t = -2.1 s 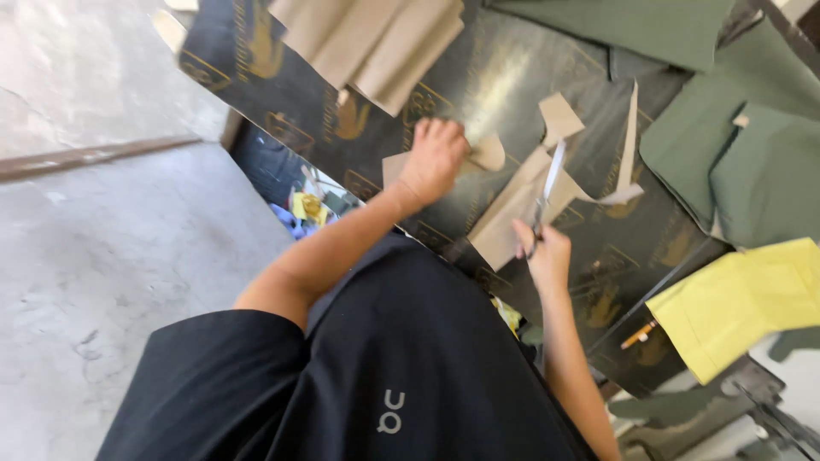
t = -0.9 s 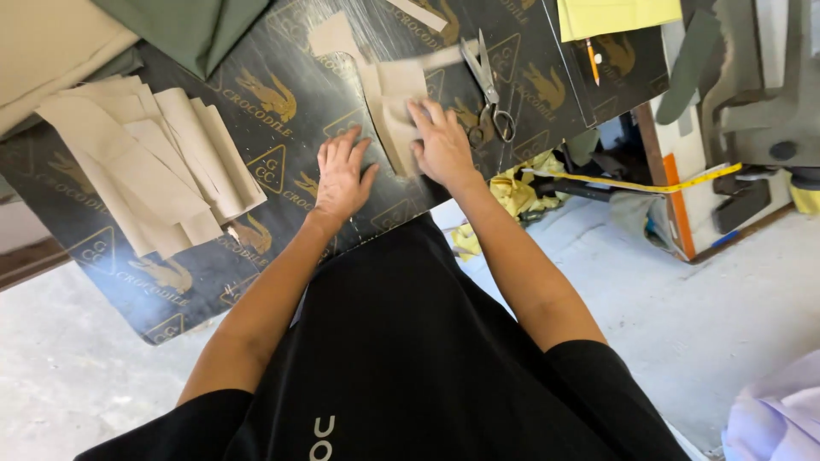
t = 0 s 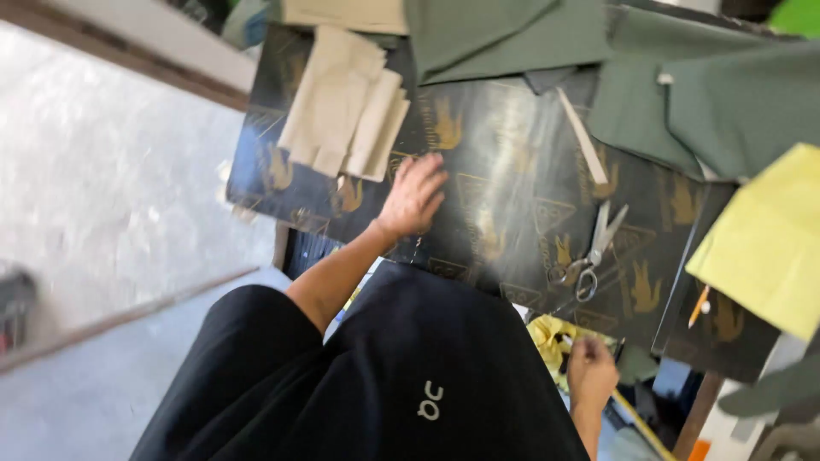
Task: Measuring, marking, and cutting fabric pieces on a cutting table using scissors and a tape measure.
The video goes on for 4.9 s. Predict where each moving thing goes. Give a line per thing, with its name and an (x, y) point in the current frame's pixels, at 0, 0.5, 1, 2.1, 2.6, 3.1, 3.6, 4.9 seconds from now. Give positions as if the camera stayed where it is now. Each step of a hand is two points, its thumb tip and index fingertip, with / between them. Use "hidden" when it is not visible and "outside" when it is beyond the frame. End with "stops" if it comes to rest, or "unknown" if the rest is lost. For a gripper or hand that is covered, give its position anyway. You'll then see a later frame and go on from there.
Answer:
stack of beige fabric pieces: (343, 105) (350, 139) (381, 164) (420, 193) (466, 213) (503, 234) (486, 217) (355, 177)
large beige fabric panel: (343, 13) (343, 13) (343, 13) outside outside (382, 133) (385, 132) (393, 129)
left hand: (439, 196)/(443, 178) (400, 179)/(376, 150) (391, 198)/(385, 188) outside outside (407, 169)/(387, 136) (407, 166)/(408, 155) (364, 136)/(351, 115)
right hand: (577, 344)/(582, 340) (537, 231)/(553, 212) (423, 194)/(456, 198) (441, 216)/(453, 234) (490, 226)/(506, 233) (525, 241)/(539, 240) (504, 223)/(522, 222) (402, 154)/(426, 165)

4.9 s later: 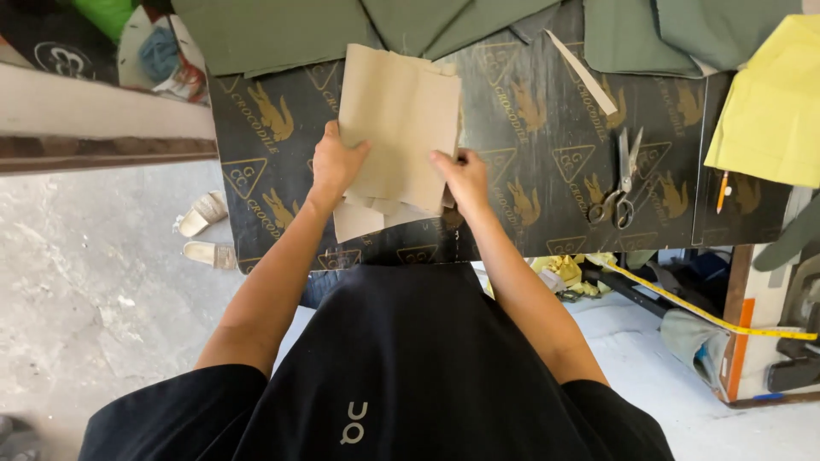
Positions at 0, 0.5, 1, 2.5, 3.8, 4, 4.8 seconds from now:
metal tailor scissors: (624, 184) (624, 184) (624, 184) (624, 184) (624, 184) (627, 150) (658, 180)
stack of beige fabric pieces: (395, 199) (479, 156) (652, 99) hidden hidden hidden hidden
large beige fabric panel: (397, 128) (481, 150) (654, 91) hidden hidden hidden hidden
long olive green fabric panel: (448, 23) (448, 23) (448, 23) (448, 23) (384, 194) (386, 198) (425, 193)
left hand: (367, 146)/(342, 128) (460, 160)/(435, 113) (669, 83)/(651, 74) (526, 114)/(525, 107) (321, 218)/(292, 209) (406, 170)/(398, 147) (464, 157)/(464, 161)
right hand: (424, 153)/(444, 153) (483, 145)/(482, 152) (659, 142)/(653, 151) (679, 154)/(681, 142) (519, 143)/(532, 119) (591, 174)/(627, 144) (565, 159)/(585, 115)

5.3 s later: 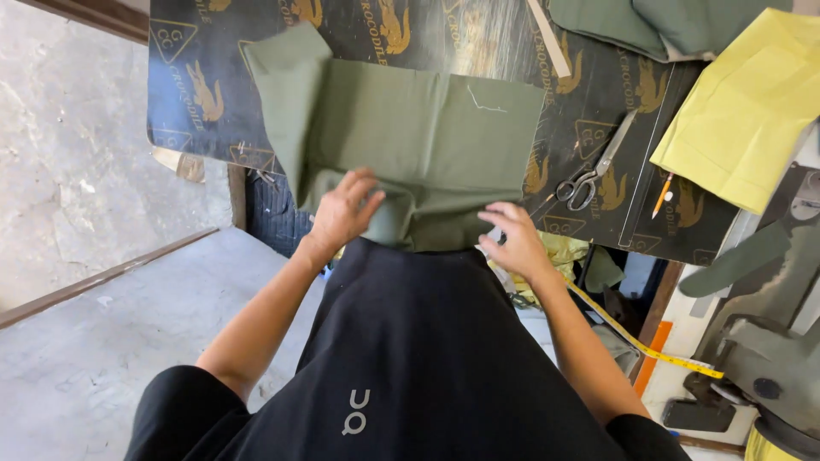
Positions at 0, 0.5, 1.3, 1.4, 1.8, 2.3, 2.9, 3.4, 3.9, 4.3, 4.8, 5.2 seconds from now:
long olive green fabric panel: (404, 143) (387, 138) outside outside (371, 61) (393, 67) (393, 83) (384, 90) (386, 94) (389, 106) stops
left hand: (382, 197)/(375, 186) (356, 100)/(368, 51) unknown
right hand: (481, 241)/(479, 217) (496, 110)/(518, 102) outside outside/(777, 0) (517, 194)/(520, 188) (535, 175)/(540, 182) (549, 167)/(556, 178) (553, 159)/(558, 170) (548, 171)/(555, 172) (415, 166)/(428, 142) (498, 201)/(534, 184) (672, 350)/(683, 367)

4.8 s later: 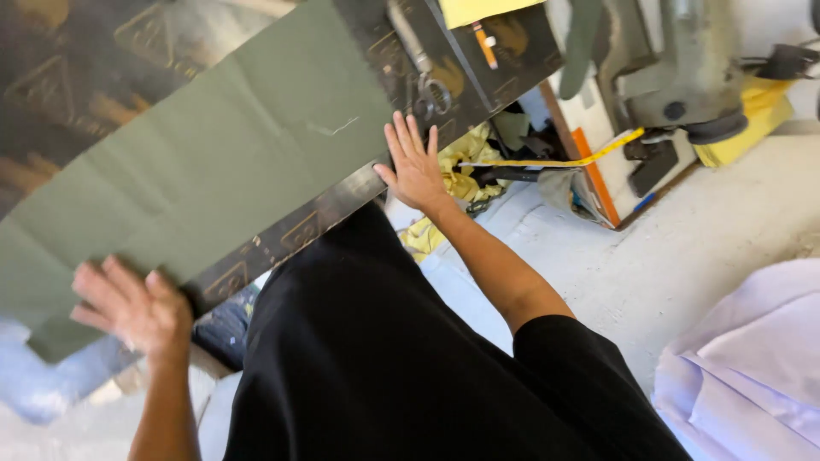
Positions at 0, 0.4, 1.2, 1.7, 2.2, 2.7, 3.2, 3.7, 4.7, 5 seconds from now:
yellow tape measure: (564, 163) (571, 166) (428, 174) (339, 247) (205, 309) (162, 286) (159, 290) (182, 267) (372, 164) (378, 150)
left hand: (152, 274)/(110, 260) (220, 268)/(185, 257) (371, 224)/(360, 234) (160, 350)/(169, 349) (187, 311)/(189, 308) (141, 294)/(117, 281) (144, 292)/(128, 277) (143, 294)/(118, 274) (224, 244)/(194, 223) (92, 319)/(44, 332)
right hand: (374, 167)/(386, 127) (598, 142)/(615, 146) (495, 133)/(492, 132) (499, 167)/(502, 168) (210, 313)/(209, 315) (172, 316)/(177, 330) (174, 317)/(179, 332) (219, 290)/(217, 297) (389, 174)/(397, 175) (400, 163)/(399, 169)

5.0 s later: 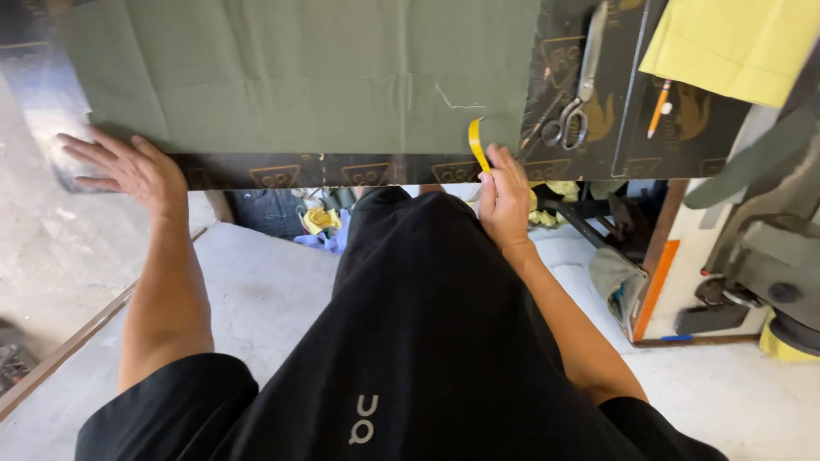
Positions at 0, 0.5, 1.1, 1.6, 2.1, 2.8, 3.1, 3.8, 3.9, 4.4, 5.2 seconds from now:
yellow tape measure: (477, 145) (496, 142) (504, 143) (500, 138) (500, 138) (497, 136) (498, 139) (450, 137) (416, 140) (349, 141) (352, 138)
orange pencil: (659, 109) (659, 109) (659, 109) (630, 138) (523, 184) (535, 91) (531, 90) (523, 142) (523, 142) (510, 134) (408, 148)
left hand: (134, 134)/(89, 119) (494, 153)/(497, 129) (505, 154)/(507, 122) (498, 144)/(509, 114) (500, 144)/(510, 116) (498, 149)/(507, 114) (501, 147)/(508, 115) (455, 144)/(451, 111) (422, 142)/(414, 111) (361, 154)/(351, 117) (366, 157)/(355, 110)
right hand: (488, 175)/(483, 177) (494, 178)/(482, 189) (623, 139)/(629, 132) (615, 143)/(616, 138) (512, 180)/(514, 179) (526, 94)/(520, 91) (522, 89)/(514, 92) (519, 140)/(517, 124) (519, 141)/(517, 124) (508, 136)/(506, 123) (404, 148)/(398, 134)

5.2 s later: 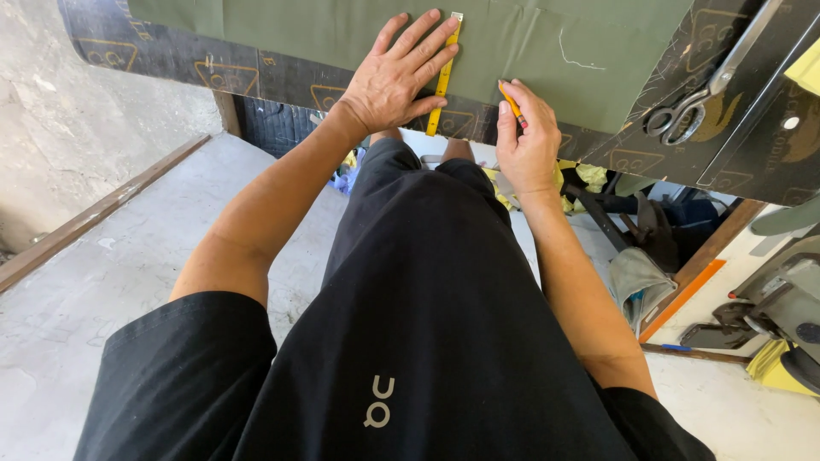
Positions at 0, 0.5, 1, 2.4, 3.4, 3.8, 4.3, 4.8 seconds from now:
yellow tape measure: (445, 77) (444, 75) (441, 74) (242, 26) (242, 21) (240, 22) (241, 35) (311, 105)
orange pencil: (512, 105) (514, 102) (481, 8) (507, 43) (510, 30) outside outside (337, 135)
left hand: (453, 103)/(459, 43) (453, 103)/(458, 44) (448, 103)/(454, 41) (258, 59)/outside (259, 57)/outside (257, 56)/outside (256, 58)/outside (300, 107)/(297, 104)
right hand: (507, 104)/(504, 86) (509, 101)/(506, 84) (474, 8)/(463, 3) (505, 36)/(504, 27) (509, 24)/(506, 15) outside outside (329, 100)/(333, 137)

